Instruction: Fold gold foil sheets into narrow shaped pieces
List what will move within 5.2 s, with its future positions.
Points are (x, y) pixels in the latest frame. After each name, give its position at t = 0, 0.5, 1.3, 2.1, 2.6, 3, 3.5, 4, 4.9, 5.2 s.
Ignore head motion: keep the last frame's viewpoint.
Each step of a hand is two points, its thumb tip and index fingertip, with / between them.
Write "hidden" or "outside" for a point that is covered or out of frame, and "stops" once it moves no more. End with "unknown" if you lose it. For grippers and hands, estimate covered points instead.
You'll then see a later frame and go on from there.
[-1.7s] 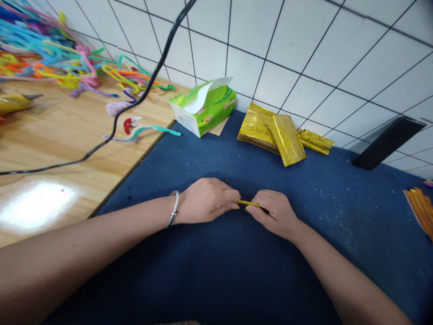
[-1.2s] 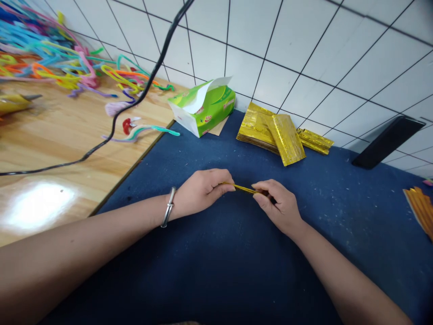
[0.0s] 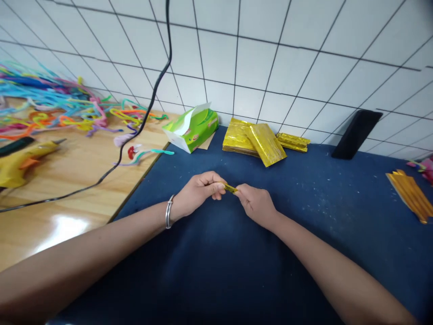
narrow folded gold foil strip: (231, 189) (248, 168) (251, 169) (248, 179) (250, 173) (251, 173) (251, 181) (251, 175) (257, 181) (255, 176)
left hand: (224, 183)/(225, 184) (250, 168)/(250, 171) (244, 166)/(241, 167) (250, 182)/(247, 183) (242, 168)/(242, 170) (241, 166)/(241, 169) (250, 184)/(250, 185) (244, 174)/(245, 174) (249, 184)/(253, 185) (257, 192)/(255, 187)
right hand: (238, 193)/(238, 194) (252, 181)/(250, 182) (262, 174)/(261, 180) (254, 183)/(253, 185) (260, 179)/(258, 179) (263, 178)/(261, 180) (254, 184)/(253, 183) (260, 180)/(257, 178) (269, 177)/(264, 171) (264, 180)/(267, 166)

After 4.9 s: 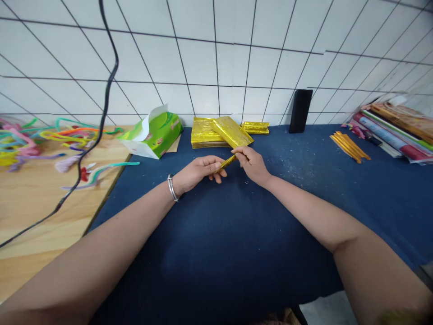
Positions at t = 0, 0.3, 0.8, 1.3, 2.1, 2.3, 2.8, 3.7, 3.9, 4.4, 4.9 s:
left hand: (221, 163)/(227, 166) (231, 170)/(230, 167) (229, 167)/(224, 157) (224, 160)/(225, 157) (222, 160)/(218, 143) (219, 159)/(220, 144) (218, 157)/(223, 149) (221, 158)/(222, 148) (222, 159)/(222, 148) (222, 158)/(221, 149) (221, 154)/(218, 154)
right hand: (239, 154)/(234, 151) (234, 156)/(235, 146) (232, 159)/(229, 158) (231, 160)/(236, 145) (232, 164)/(227, 154) (230, 166)/(226, 157) (231, 165)/(228, 153) (230, 165)/(227, 152) (231, 164)/(227, 150) (229, 164)/(226, 151) (228, 166)/(228, 158)

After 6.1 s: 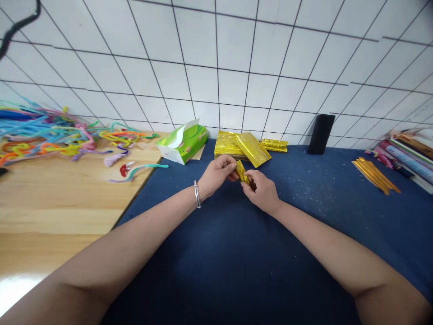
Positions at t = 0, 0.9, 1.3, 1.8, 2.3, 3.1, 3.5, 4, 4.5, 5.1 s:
left hand: (237, 165)/(236, 167) (236, 172)/(241, 161) (237, 172)/(238, 166) (234, 167)/(234, 163) (244, 181)/(243, 175) (245, 173)/(247, 171) (246, 176)/(248, 171) (240, 169)/(244, 168) (237, 172)/(245, 167) (238, 174)/(245, 168)
right hand: (246, 184)/(245, 176) (246, 183)/(244, 170) (248, 182)/(243, 171) (251, 177)/(253, 164) (253, 175)/(255, 164) (254, 173)/(257, 170) (254, 172)/(255, 170) (254, 173)/(252, 172) stops

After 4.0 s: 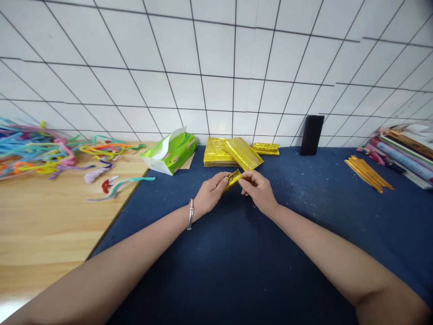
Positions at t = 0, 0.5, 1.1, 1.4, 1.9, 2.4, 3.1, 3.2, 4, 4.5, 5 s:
left hand: (228, 179)/(234, 176) (226, 182)/(234, 175) (227, 183)/(234, 176) (227, 183)/(234, 176) (233, 189)/(235, 177) (231, 188)/(236, 176) (230, 187)/(234, 180) (231, 188)/(233, 179) (227, 184)/(229, 178) (226, 185)/(228, 181) (220, 190)/(220, 185)
right hand: (242, 182)/(241, 180) (242, 181)/(241, 180) (241, 181)/(242, 181) (241, 180)/(242, 182) (242, 180)/(244, 177) (242, 183)/(238, 173) (242, 182)/(238, 175) (243, 180)/(240, 175) (241, 182)/(239, 178) (239, 186)/(236, 183) (238, 191)/(236, 185)

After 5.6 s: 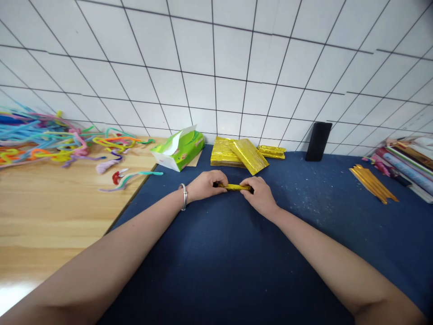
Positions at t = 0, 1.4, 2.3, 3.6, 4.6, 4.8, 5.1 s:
left hand: (226, 190)/(227, 188) (225, 188)/(228, 184) (225, 185)/(229, 182) (225, 190)/(227, 185) (227, 184)/(228, 183) (226, 183)/(226, 184) (224, 181)/(223, 183)

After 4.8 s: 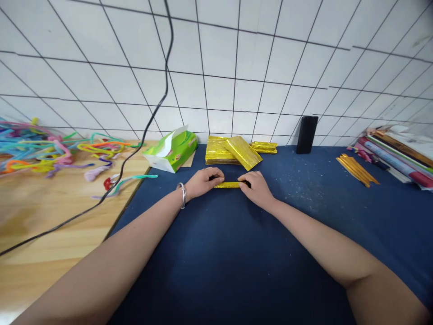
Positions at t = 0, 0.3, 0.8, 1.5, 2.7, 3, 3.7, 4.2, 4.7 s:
narrow folded gold foil strip: (230, 185) (227, 188) (231, 186) (234, 187) (277, 143) (264, 140) stops
gold foil sheet with tan paper back: (244, 153) (244, 153) (244, 153) (244, 153) (244, 153) (244, 153) (244, 153) (240, 152) (232, 164)
left hand: (223, 179)/(223, 180) (221, 177)/(220, 179) (221, 180)/(221, 177) (226, 191)/(231, 184) (229, 186)/(231, 180) (229, 184)/(231, 179) (225, 181)/(227, 178) (225, 180)/(227, 180) (221, 176)/(213, 152)
right hand: (242, 184)/(239, 181) (240, 188)/(237, 182) (242, 190)/(237, 182) (242, 190)/(240, 179) (283, 148)/(280, 151) (274, 140)/(275, 137) (257, 162)/(251, 158) (250, 163)/(241, 158) (253, 176)/(249, 167)

